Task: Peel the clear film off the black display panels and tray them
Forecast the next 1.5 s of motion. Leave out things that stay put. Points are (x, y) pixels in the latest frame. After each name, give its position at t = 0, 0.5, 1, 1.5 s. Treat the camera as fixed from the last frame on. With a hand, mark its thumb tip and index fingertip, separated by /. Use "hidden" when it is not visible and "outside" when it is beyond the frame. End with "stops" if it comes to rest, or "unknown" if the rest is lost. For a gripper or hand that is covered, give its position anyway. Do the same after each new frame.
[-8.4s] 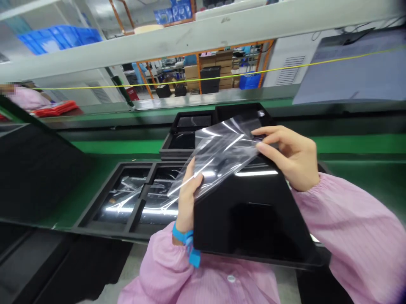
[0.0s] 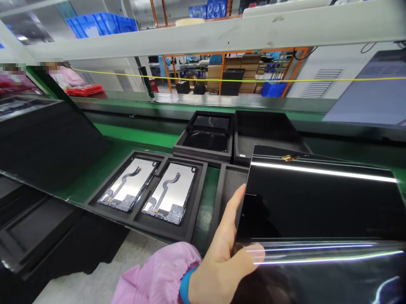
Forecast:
black display panel: (320, 224) (283, 233) (262, 229) (270, 228)
clear plastic film: (324, 270) (243, 217) (237, 216) (252, 164)
left hand: (265, 251)/(250, 186) (225, 223)/(222, 187) (209, 212)/(208, 186) (223, 180)/(219, 161)

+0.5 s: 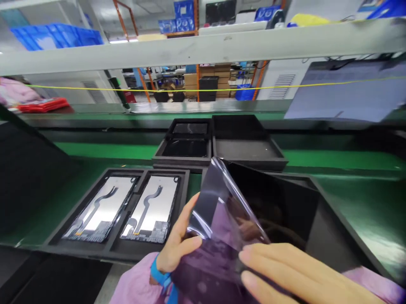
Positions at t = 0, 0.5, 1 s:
black display panel: (254, 232) (239, 231) (241, 230)
clear plastic film: (219, 224) (216, 222) (221, 170)
left hand: (202, 234)/(198, 196) (186, 225)/(186, 196) (196, 189)/(194, 169)

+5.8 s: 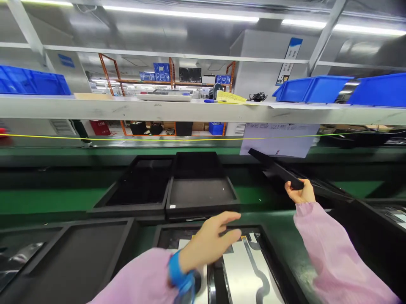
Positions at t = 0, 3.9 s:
black two-slot foam tray: (217, 266) (214, 296)
left hand: (242, 229)/(242, 212) (140, 271)/(140, 233)
right hand: (302, 172)/(295, 172) outside

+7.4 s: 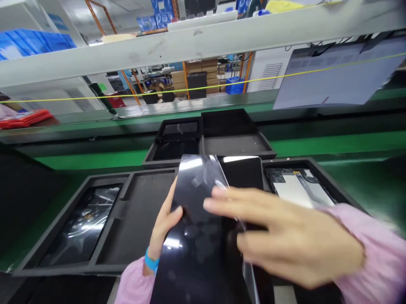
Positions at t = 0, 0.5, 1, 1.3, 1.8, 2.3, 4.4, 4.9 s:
black display panel: (213, 232) (216, 240) (226, 236) (222, 242) (202, 250) (181, 217) (139, 218) (139, 218)
black display panel: hidden hidden hidden hidden (243, 247) (243, 247) (239, 210) (221, 214)
clear plastic film: (200, 220) (190, 174) (190, 175) (190, 173) (185, 177) (164, 171) hidden hidden
clear plastic film: hidden hidden hidden hidden hidden hidden (234, 238) (198, 217)
left hand: (181, 202)/(179, 177) (172, 187)/(175, 174) (171, 187)/(167, 172) (169, 187)/(167, 170) (181, 193)/(181, 184) (136, 189)/(144, 183) (216, 243)/(203, 185) (187, 218)/(186, 184)
right hand: (243, 249)/(250, 249) (230, 166)/(242, 181) (223, 169)/(234, 181) (219, 170)/(229, 180) (206, 174)/(214, 186) (203, 176)/(203, 170) unknown

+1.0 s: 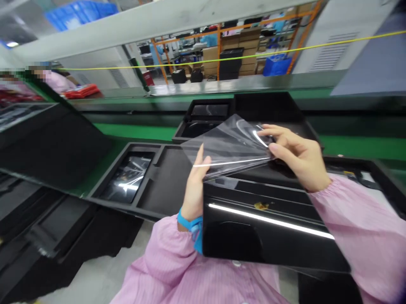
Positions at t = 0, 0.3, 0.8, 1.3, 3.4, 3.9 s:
black display panel: (263, 207) (258, 211) (233, 214) (210, 186) (174, 180) (174, 180)
black display panel: hidden hidden (286, 217) (286, 217) (287, 184) (258, 188)
clear plastic film: (228, 148) (227, 147) (220, 150) (197, 144) hidden hidden
clear plastic film: hidden hidden hidden hidden (282, 204) (235, 185)
left hand: (208, 156)/(203, 143) (207, 156)/(202, 142) (211, 166)/(212, 159) (173, 155)/(178, 152) (260, 206)/(244, 157) (223, 185)/(221, 157)
right hand: (267, 145)/(278, 160) (261, 146)/(270, 159) (251, 145)/(258, 159) (245, 149)/(244, 144) unknown

